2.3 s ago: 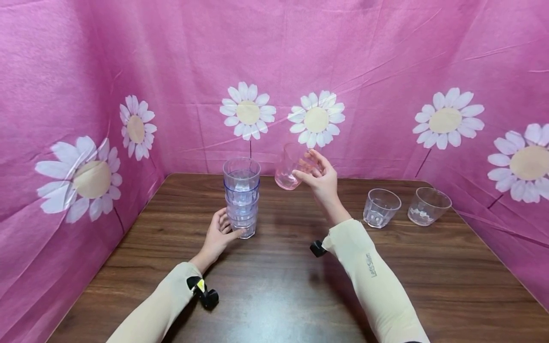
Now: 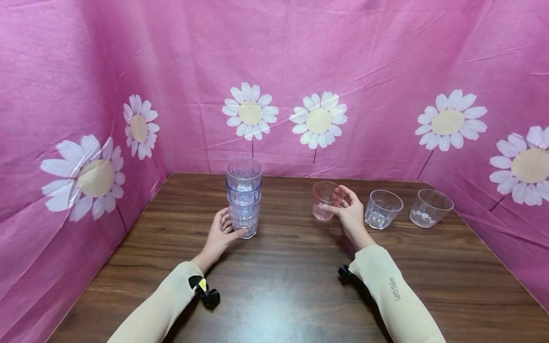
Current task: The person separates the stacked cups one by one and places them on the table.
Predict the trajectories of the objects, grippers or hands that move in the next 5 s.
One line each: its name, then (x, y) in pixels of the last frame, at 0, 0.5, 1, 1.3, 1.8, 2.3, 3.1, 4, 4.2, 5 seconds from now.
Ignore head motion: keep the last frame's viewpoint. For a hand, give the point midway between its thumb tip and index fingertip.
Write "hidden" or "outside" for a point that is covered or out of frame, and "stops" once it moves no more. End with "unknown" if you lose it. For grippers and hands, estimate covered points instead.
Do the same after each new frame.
pink translucent cup: (325, 201) (332, 205) stops
right hand: (339, 198) (345, 202) (347, 205) (347, 205) (348, 205) (348, 198) (330, 179) (283, 173) (275, 173) (256, 172)

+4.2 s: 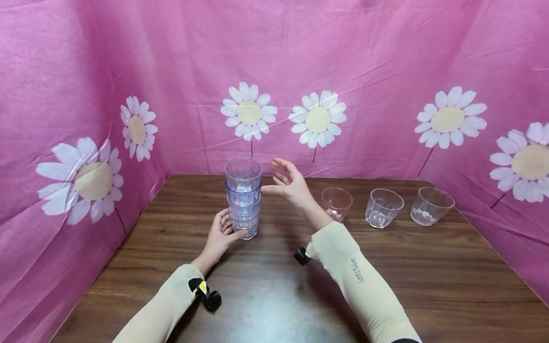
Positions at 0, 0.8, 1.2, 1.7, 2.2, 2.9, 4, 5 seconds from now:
clear plastic cup: (244, 178) (243, 178) (242, 178) (240, 178) (241, 177) (244, 172) (268, 163) (286, 182)
right hand: (275, 173) (255, 173) (253, 173) (251, 174) (251, 172) (255, 165) (282, 155) (299, 176)

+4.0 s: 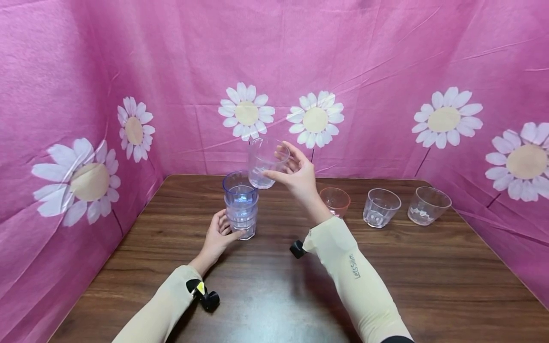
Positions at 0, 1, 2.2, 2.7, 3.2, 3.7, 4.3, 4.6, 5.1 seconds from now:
clear plastic cup: (266, 164) (285, 183) (285, 201) (285, 206) (285, 207) stops
right hand: (279, 156) (297, 176) (294, 196) (293, 201) (294, 204) (295, 203) (293, 188) (285, 183) (261, 184)

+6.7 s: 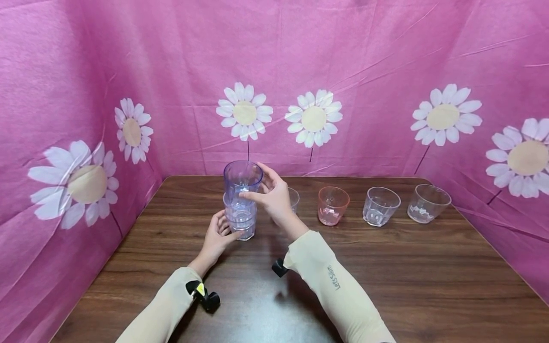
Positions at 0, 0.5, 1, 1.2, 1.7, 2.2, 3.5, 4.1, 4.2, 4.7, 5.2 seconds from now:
blue translucent cup: (243, 182) (255, 181) (265, 190) (271, 194) (285, 204) (299, 216) (342, 227) (366, 231) (371, 231) (391, 235) (401, 237)
right hand: (254, 178) (267, 178) (278, 185) (283, 188) (297, 200) (312, 212) (356, 224) (380, 226) (385, 227) (406, 230) (420, 235)

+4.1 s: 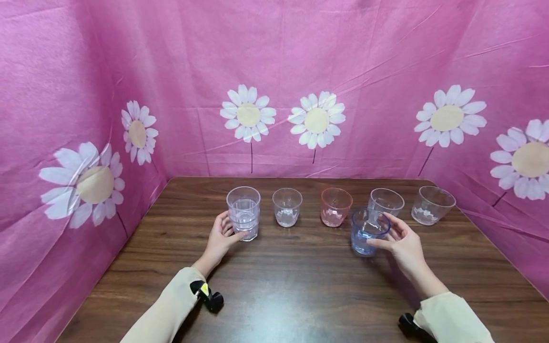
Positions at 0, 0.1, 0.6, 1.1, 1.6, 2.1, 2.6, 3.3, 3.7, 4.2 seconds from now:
blue translucent cup: (369, 232) (374, 233) (393, 236) (404, 238) stops
right hand: (383, 227) (388, 228) (409, 231) (423, 236) (425, 240) (429, 237) (427, 226) (394, 218) (358, 218) (324, 219)

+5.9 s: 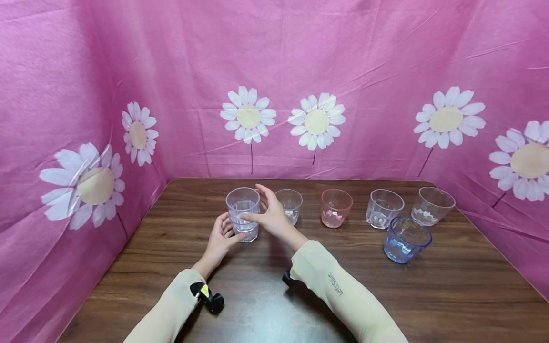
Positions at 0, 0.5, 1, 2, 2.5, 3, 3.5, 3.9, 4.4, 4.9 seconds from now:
clear faceted plastic cup: (244, 208) (244, 208) (243, 206) (256, 196) (265, 205) (277, 212) (292, 226) (308, 231) (324, 233) (337, 234)
right hand: (253, 201) (248, 199) (249, 198) (263, 189) (272, 198) (285, 207) (301, 222) (316, 226) (334, 228) (346, 229)

